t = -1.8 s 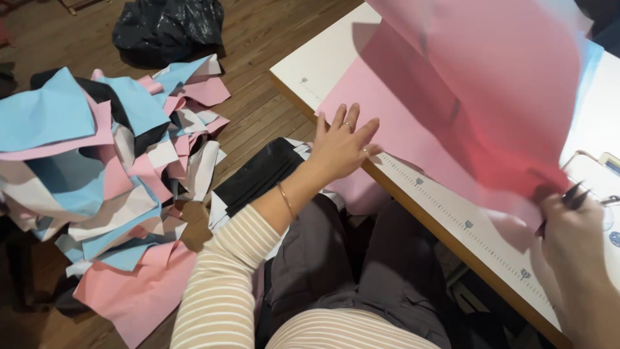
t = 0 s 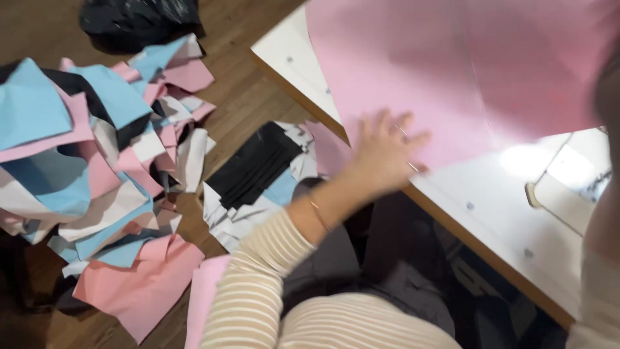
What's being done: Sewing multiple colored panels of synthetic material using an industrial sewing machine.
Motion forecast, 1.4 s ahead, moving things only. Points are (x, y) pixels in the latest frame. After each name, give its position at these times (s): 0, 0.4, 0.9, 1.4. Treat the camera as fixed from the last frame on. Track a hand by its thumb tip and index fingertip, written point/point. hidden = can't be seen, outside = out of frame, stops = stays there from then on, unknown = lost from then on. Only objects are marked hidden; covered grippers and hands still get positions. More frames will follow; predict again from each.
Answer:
large pink fabric panel: (460, 73) (447, 83) (436, 90) (445, 81)
black thread snips: hidden (493, 179) (500, 154) (503, 166)
left hand: (427, 168)/(431, 133) (383, 116)/(372, 81) (375, 95)/(353, 58) (372, 146)/(397, 108)

